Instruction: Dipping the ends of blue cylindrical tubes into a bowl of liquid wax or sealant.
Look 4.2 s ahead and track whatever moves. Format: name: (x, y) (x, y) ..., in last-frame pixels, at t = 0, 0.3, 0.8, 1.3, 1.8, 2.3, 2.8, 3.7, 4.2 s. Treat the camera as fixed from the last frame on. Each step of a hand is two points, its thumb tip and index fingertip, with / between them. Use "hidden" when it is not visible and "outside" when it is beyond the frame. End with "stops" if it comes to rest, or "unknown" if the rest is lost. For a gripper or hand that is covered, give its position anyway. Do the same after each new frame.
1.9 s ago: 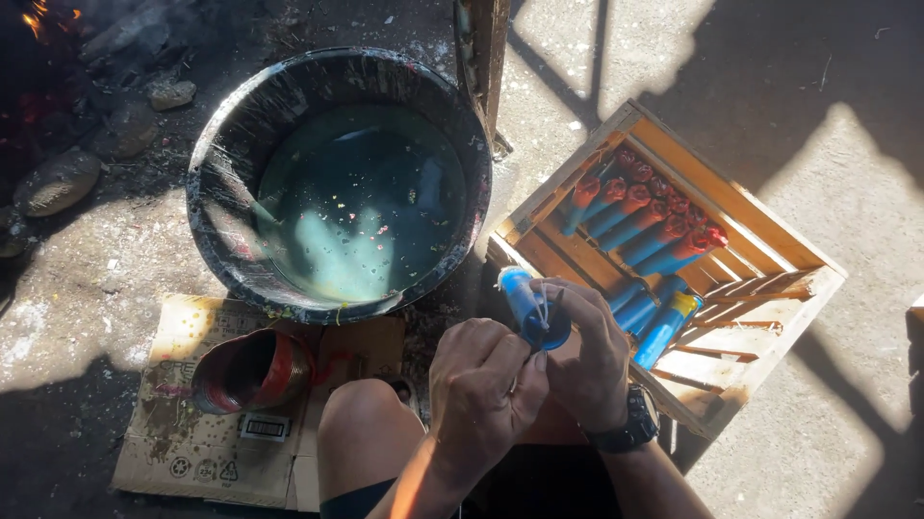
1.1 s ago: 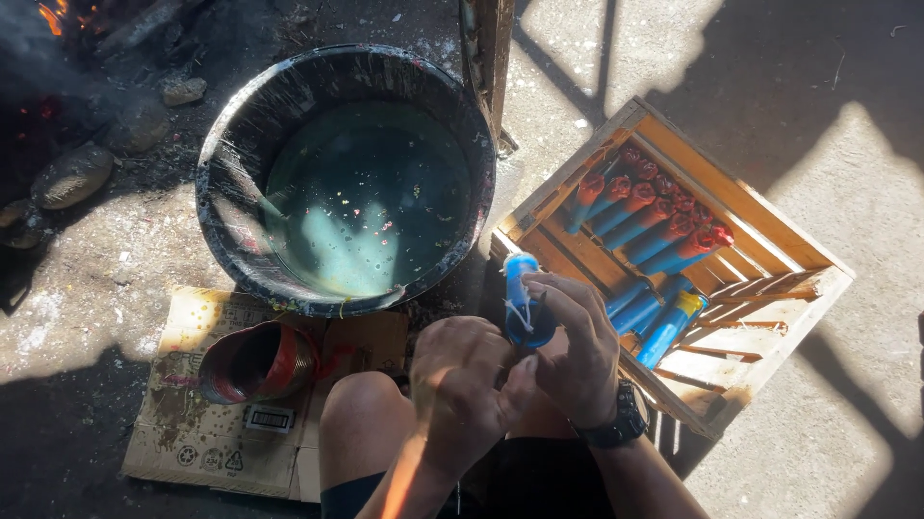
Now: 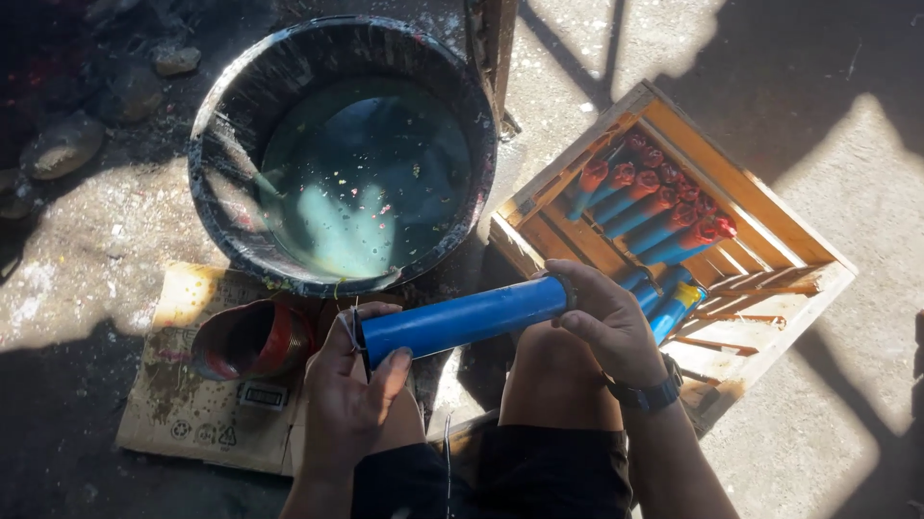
blue tube with red-dipped tip: (462, 319) (336, 319) (207, 335) (215, 336) (167, 356) (171, 359) (157, 348) (338, 239) (289, 244)
left hand: (405, 351)/(394, 312) (305, 347)/(286, 323) (202, 334)/(179, 335) (219, 335)/(199, 341) (149, 359)/(122, 360) (148, 363)/(117, 361) (133, 355)/(106, 355) (340, 243)/(320, 238) (255, 257)/(254, 268)
right hand: (564, 316)/(551, 265) (537, 297)/(539, 232) (445, 295)/(444, 298) (427, 313)/(433, 297) (419, 313)/(427, 296) (418, 313)/(421, 299) (425, 308)/(427, 291) (417, 286)/(427, 271) (423, 286)/(431, 271)

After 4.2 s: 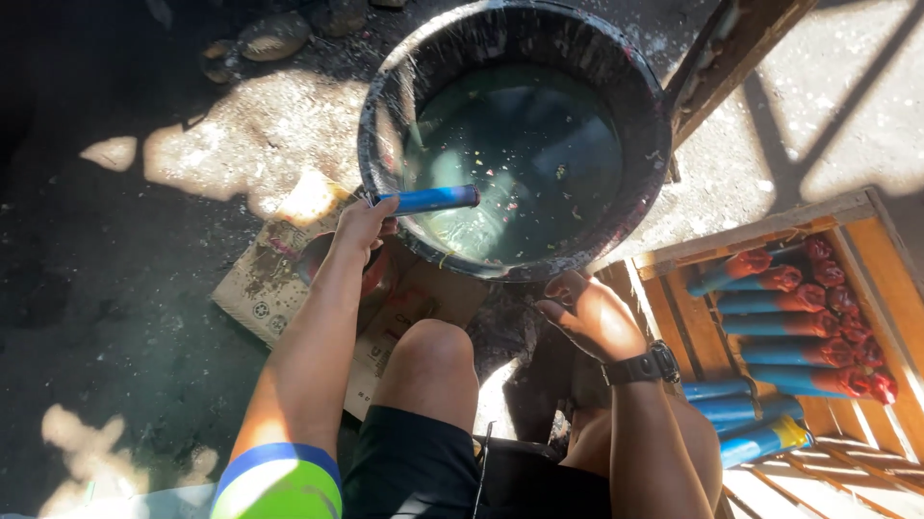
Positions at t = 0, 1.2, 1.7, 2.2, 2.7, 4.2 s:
blue tube with red-dipped tip: (426, 200) (331, 254) (293, 276) (289, 246) (451, 204) (321, 244)
left hand: (394, 200)/(387, 209) (334, 257)/(312, 253) (260, 287)/(256, 299) (272, 247)/(243, 234) (440, 206)/(427, 179) (312, 238)/(295, 226)

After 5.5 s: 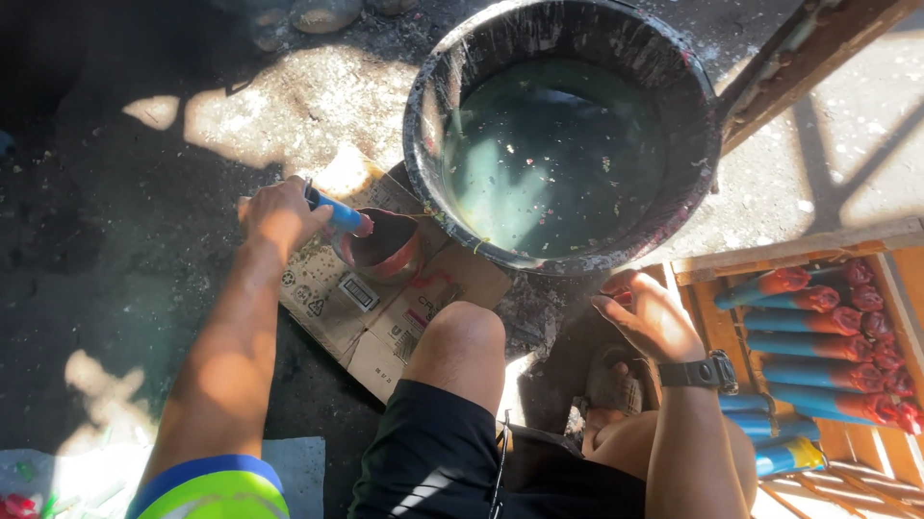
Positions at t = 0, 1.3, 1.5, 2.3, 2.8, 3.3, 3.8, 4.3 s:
blue tube with red-dipped tip: (338, 212) (510, 195) (475, 176) (374, 226) (350, 221) (330, 219) (400, 188) (511, 202)
left hand: (327, 208)/(304, 194) (501, 191)/(484, 177) (462, 176)/(442, 159) (373, 229)/(355, 217) (337, 220)/(319, 206) (316, 217)/(297, 203) (388, 190)/(363, 167) (506, 200)/(494, 179)
right hand: (601, 303)/(607, 292) (597, 289)/(603, 275) (596, 292)/(602, 280) (584, 294)/(597, 285) (577, 293)/(590, 284) (588, 295)/(596, 285) (599, 298)/(604, 286) (606, 281)/(607, 268)

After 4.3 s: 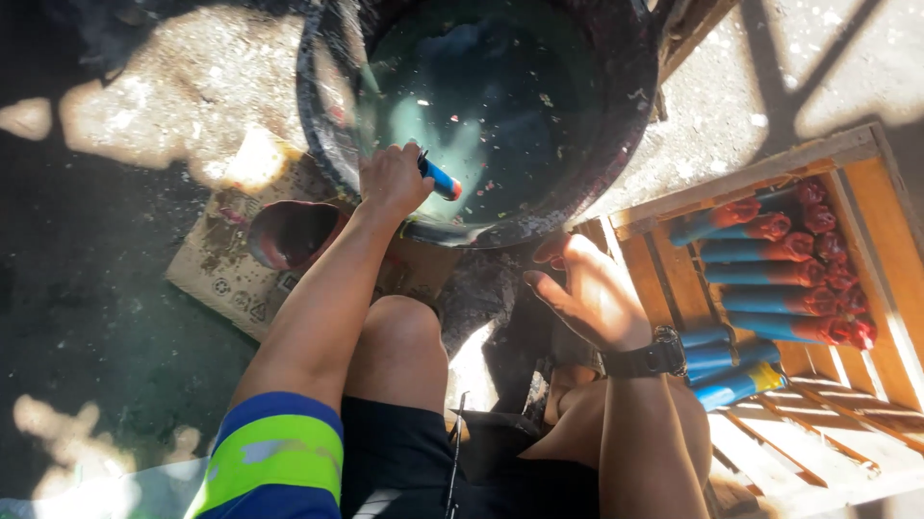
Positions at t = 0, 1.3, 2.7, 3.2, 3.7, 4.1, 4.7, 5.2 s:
blue tube with red-dipped tip: (437, 177) (259, 212) (230, 228) (355, 165) (446, 160) (436, 147) (570, 172) (803, 261)
left hand: (431, 177)/(414, 154) (237, 212)/(216, 199) (211, 230)/(187, 217) (337, 165)/(316, 142) (441, 160)/(423, 146) (424, 144)/(400, 140) (560, 206)/(548, 164) (615, 272)/(627, 217)
right hand: (534, 275)/(538, 254) (554, 275)/(554, 262) (533, 277)/(545, 261) (533, 276)/(538, 257) (524, 259)/(531, 236) (535, 260)/(535, 239) (615, 184)/(563, 181) (816, 268)/(836, 250)

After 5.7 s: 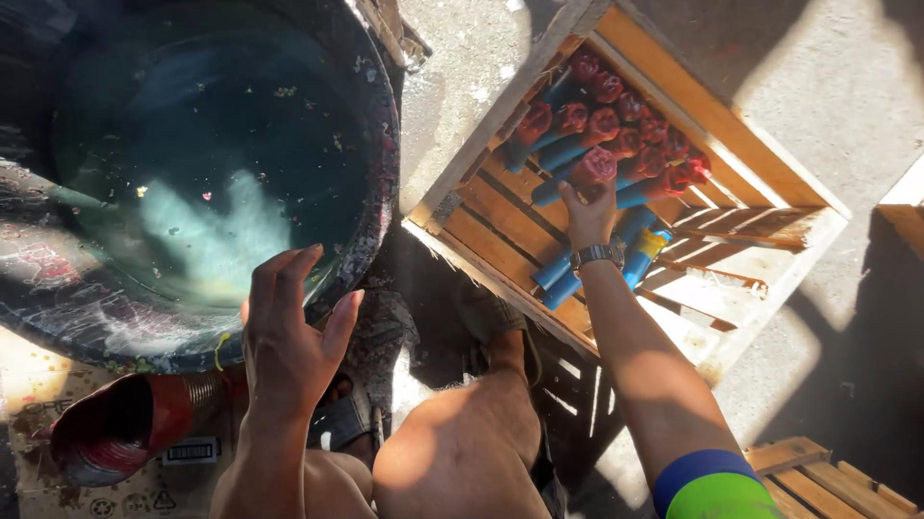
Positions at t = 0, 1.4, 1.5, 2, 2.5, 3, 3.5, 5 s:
blue tube with red-dipped tip: (575, 177) (541, 157) stops
blue tube with white wick: (567, 284) (567, 284) (567, 284) (567, 284) (579, 264) (657, 251) (616, 412) outside
left hand: (356, 290)/(316, 248) (364, 281)/(342, 240) (364, 282)/(343, 241) (381, 275)/(356, 237) (379, 278)/(356, 242) (425, 329)/(398, 278) (565, 515)/(557, 457) outside
right hand: (564, 181)/(592, 168) (560, 196)/(585, 190) (617, 225)/(623, 217) (609, 252)/(625, 258) (588, 247)/(612, 260) (679, 241)/(676, 256) (656, 339)/(612, 329) outside/(567, 453)

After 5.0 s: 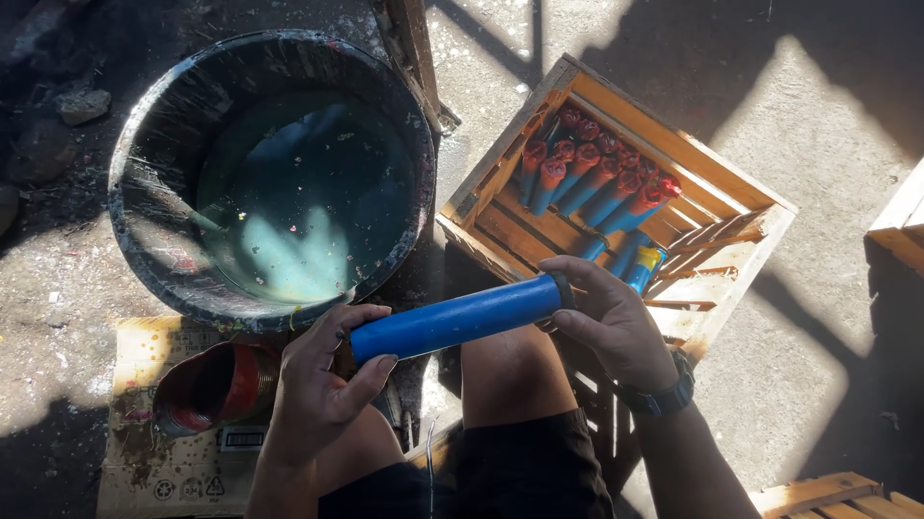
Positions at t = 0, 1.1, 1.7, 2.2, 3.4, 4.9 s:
blue tube with white wick: (458, 320) (483, 308) (472, 309) (456, 308) (173, 384) (95, 429)
left hand: (389, 358)/(382, 314) (487, 346)/(465, 339) (483, 352)/(480, 352) (509, 360)/(442, 323) (185, 383)/(160, 391) (66, 437)/(41, 443)
right hand: (553, 319)/(543, 268) (471, 323)/(526, 249) (483, 324)/(516, 265) (467, 357)/(509, 268) (378, 336)/(368, 297) (362, 335)/(365, 295)

